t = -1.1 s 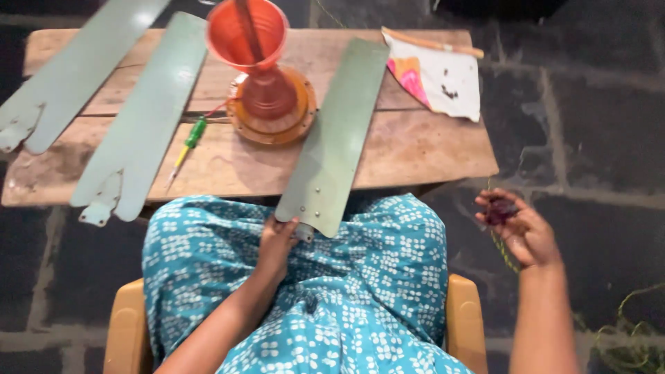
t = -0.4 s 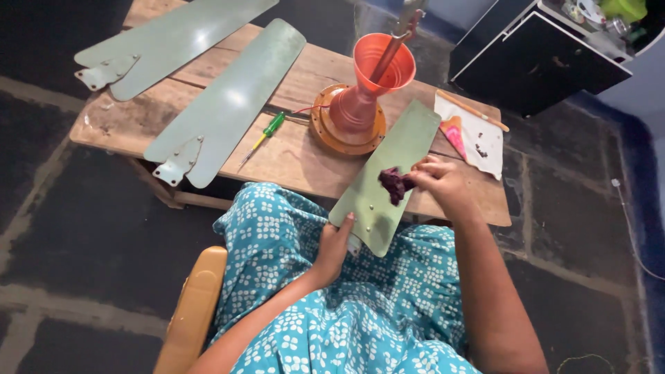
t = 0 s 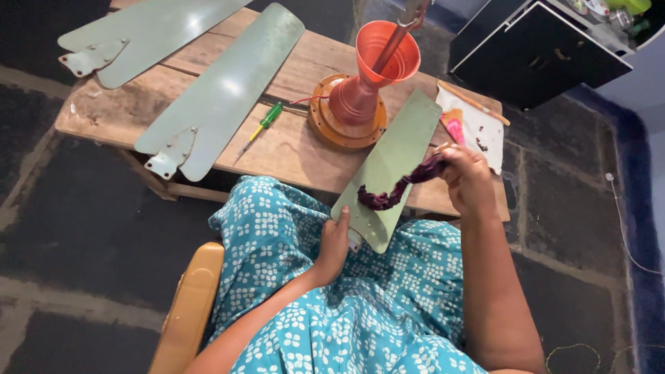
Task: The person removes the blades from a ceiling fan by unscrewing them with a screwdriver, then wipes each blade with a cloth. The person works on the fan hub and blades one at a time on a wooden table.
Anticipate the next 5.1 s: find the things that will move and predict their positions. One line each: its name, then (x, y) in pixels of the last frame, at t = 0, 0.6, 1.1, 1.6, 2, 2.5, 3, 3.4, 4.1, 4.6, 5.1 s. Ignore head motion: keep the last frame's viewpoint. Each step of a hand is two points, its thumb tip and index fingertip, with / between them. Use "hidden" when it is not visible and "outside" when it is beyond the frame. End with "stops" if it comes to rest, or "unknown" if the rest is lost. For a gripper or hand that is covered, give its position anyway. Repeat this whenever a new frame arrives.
green fan blade: (389, 169) (396, 168) (396, 168) (396, 172) (396, 176) (385, 164) (389, 163) (384, 167) (377, 162) stops
dark maroon cloth: (401, 187) (360, 183) (364, 222) hidden hidden hidden hidden hidden (385, 138) hidden hidden
left hand: (345, 209)/(358, 227) (334, 210)/(354, 222) (335, 209)/(357, 220) (331, 211)/(351, 210) (335, 210)/(357, 220) (322, 181)/(335, 199) (324, 175)/(341, 191) (324, 178)/(342, 194) (314, 176)/(332, 191) (314, 174)/(332, 188) (309, 171)/(326, 191)
right hand: (440, 155)/(432, 157) (368, 201)/(366, 182) (361, 230)/(358, 217) (353, 213)/(349, 199) (393, 155)/(386, 142) (368, 180)/(360, 166) (375, 169)/(365, 156) (419, 113)/(416, 103) (392, 148)/(387, 134) (419, 114)/(419, 107) (346, 187)/(339, 168)

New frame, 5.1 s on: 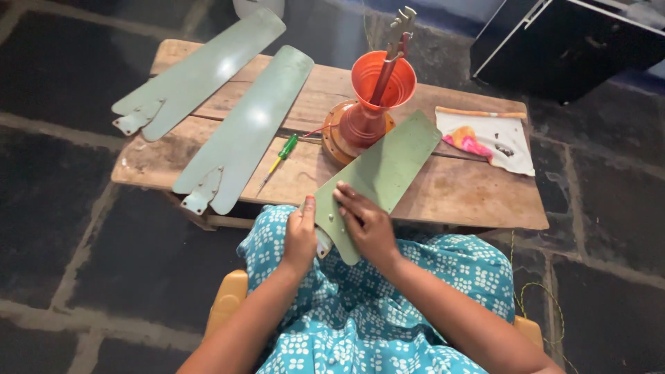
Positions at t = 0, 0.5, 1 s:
green fan blade: (376, 185) (369, 199) (268, 251)
left hand: (309, 199)/(329, 215) (297, 218)/(315, 234) (99, 300)/(145, 302)
right hand: (343, 212)/(335, 194) (372, 232)/(360, 218) (444, 200)/(442, 186)

